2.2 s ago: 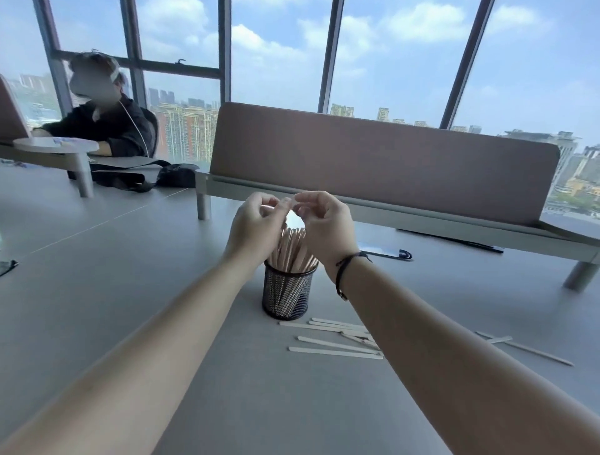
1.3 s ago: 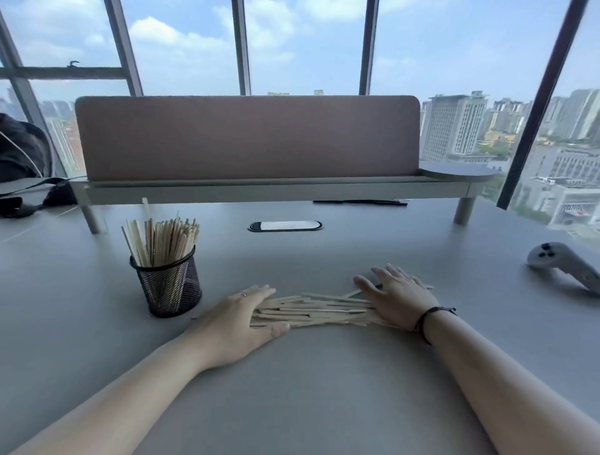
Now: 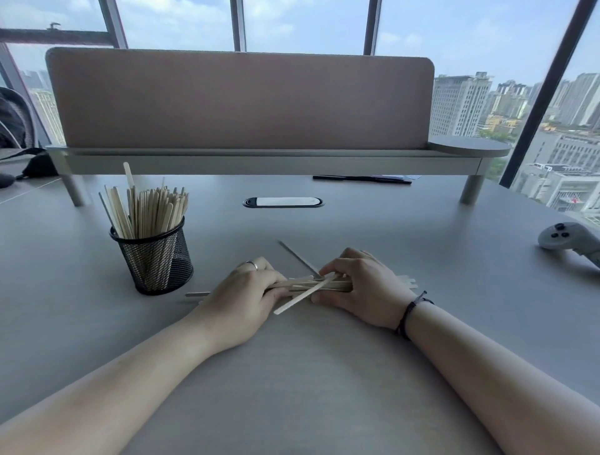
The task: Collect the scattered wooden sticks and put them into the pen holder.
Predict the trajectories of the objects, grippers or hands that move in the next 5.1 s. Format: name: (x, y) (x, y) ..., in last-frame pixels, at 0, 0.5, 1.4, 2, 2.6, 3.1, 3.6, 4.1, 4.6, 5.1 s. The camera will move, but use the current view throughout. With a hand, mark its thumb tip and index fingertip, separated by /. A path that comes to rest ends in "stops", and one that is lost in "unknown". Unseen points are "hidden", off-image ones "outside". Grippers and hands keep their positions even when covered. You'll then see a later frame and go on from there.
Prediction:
thick bunch of wooden sticks: (289, 286) (263, 263) (238, 222) (207, 217) (210, 241) (202, 268) (211, 275) (204, 279) (87, 158) (134, 213)
bunch of wooden sticks: (333, 285) (325, 284) (312, 286) (314, 284) (320, 281) (321, 209) (292, 259) (288, 270) (143, 142) (147, 212)
left hand: (285, 288)/(292, 290) (254, 273)/(248, 273) (227, 216)/(222, 254) (232, 213)/(211, 250) (235, 222)/(210, 255) (220, 207)/(206, 259) (239, 229)/(223, 273) (227, 217)/(197, 257) (61, 69)/(76, 130) (128, 160)/(143, 182)
right hand: (312, 295)/(316, 272) (310, 290)/(323, 269) (307, 288)/(329, 283) (301, 287)/(331, 287) (298, 287)/(337, 291) (294, 197)/(330, 236) (262, 216)/(288, 254) (263, 222)/(293, 256) (142, 74)/(147, 131) (137, 185)/(133, 182)

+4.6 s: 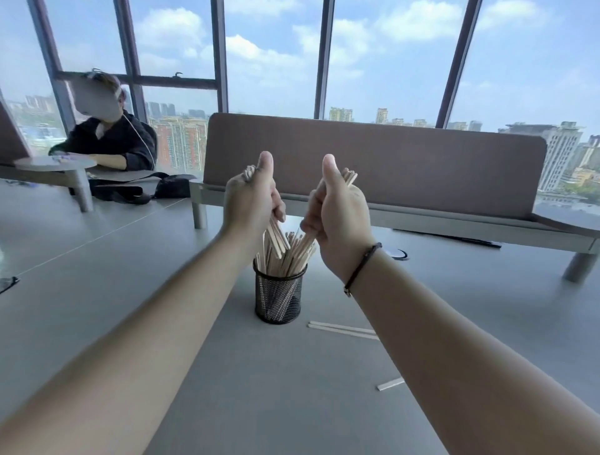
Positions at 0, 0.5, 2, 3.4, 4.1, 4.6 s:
thick bunch of wooden sticks: (266, 214) (271, 253) hidden hidden hidden hidden
bunch of wooden sticks: (323, 214) (283, 254) hidden hidden hidden hidden
small bunch of wooden sticks: hidden hidden (391, 352) (379, 346) (384, 352) (389, 339)
pair of wooden sticks: hidden hidden (436, 374) (399, 365) (388, 359) (384, 356)
left hand: (269, 153)/(271, 197) (276, 211)/(279, 228) (400, 369)/(377, 313) (389, 360)/(371, 313) (373, 349)/(383, 349) (373, 336)/(380, 339)
right hand: (325, 161)/(328, 206) (284, 233)/(276, 228) (449, 305)/(442, 289) (404, 350)/(401, 338) (401, 359)/(397, 349) (400, 358)/(406, 360)

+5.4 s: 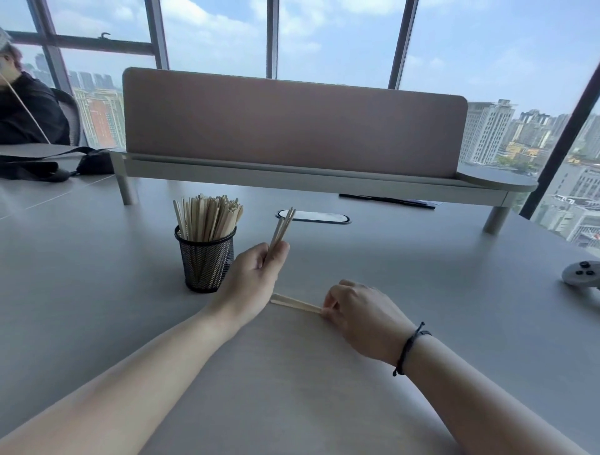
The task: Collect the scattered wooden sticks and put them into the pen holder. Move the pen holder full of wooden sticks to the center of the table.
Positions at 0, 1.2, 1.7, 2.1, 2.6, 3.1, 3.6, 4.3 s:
black mesh pen holder: (206, 263) (206, 263) (206, 263) (206, 263) (206, 263) (206, 263) (238, 283) (307, 280)
small bunch of wooden sticks: (276, 244) (261, 267) (262, 279) (247, 263) (187, 210) hidden hidden hidden
pair of wooden sticks: (302, 305) (345, 247) (368, 288) (331, 284) (210, 196) hidden hidden hidden
left hand: (288, 241)/(267, 271) (275, 232)/(261, 273) (293, 240)/(266, 277) (265, 211)/(236, 245) (188, 159)/(193, 189) (188, 184)/(208, 201) (211, 208)/(239, 215) (335, 310)/(319, 263)
right hand: (323, 303)/(323, 307) (341, 262)/(344, 275) (337, 262)/(371, 292) (311, 250)/(336, 283) (188, 133)/(194, 171) (192, 208)/(197, 204) (216, 209)/(222, 185) (299, 294)/(325, 254)

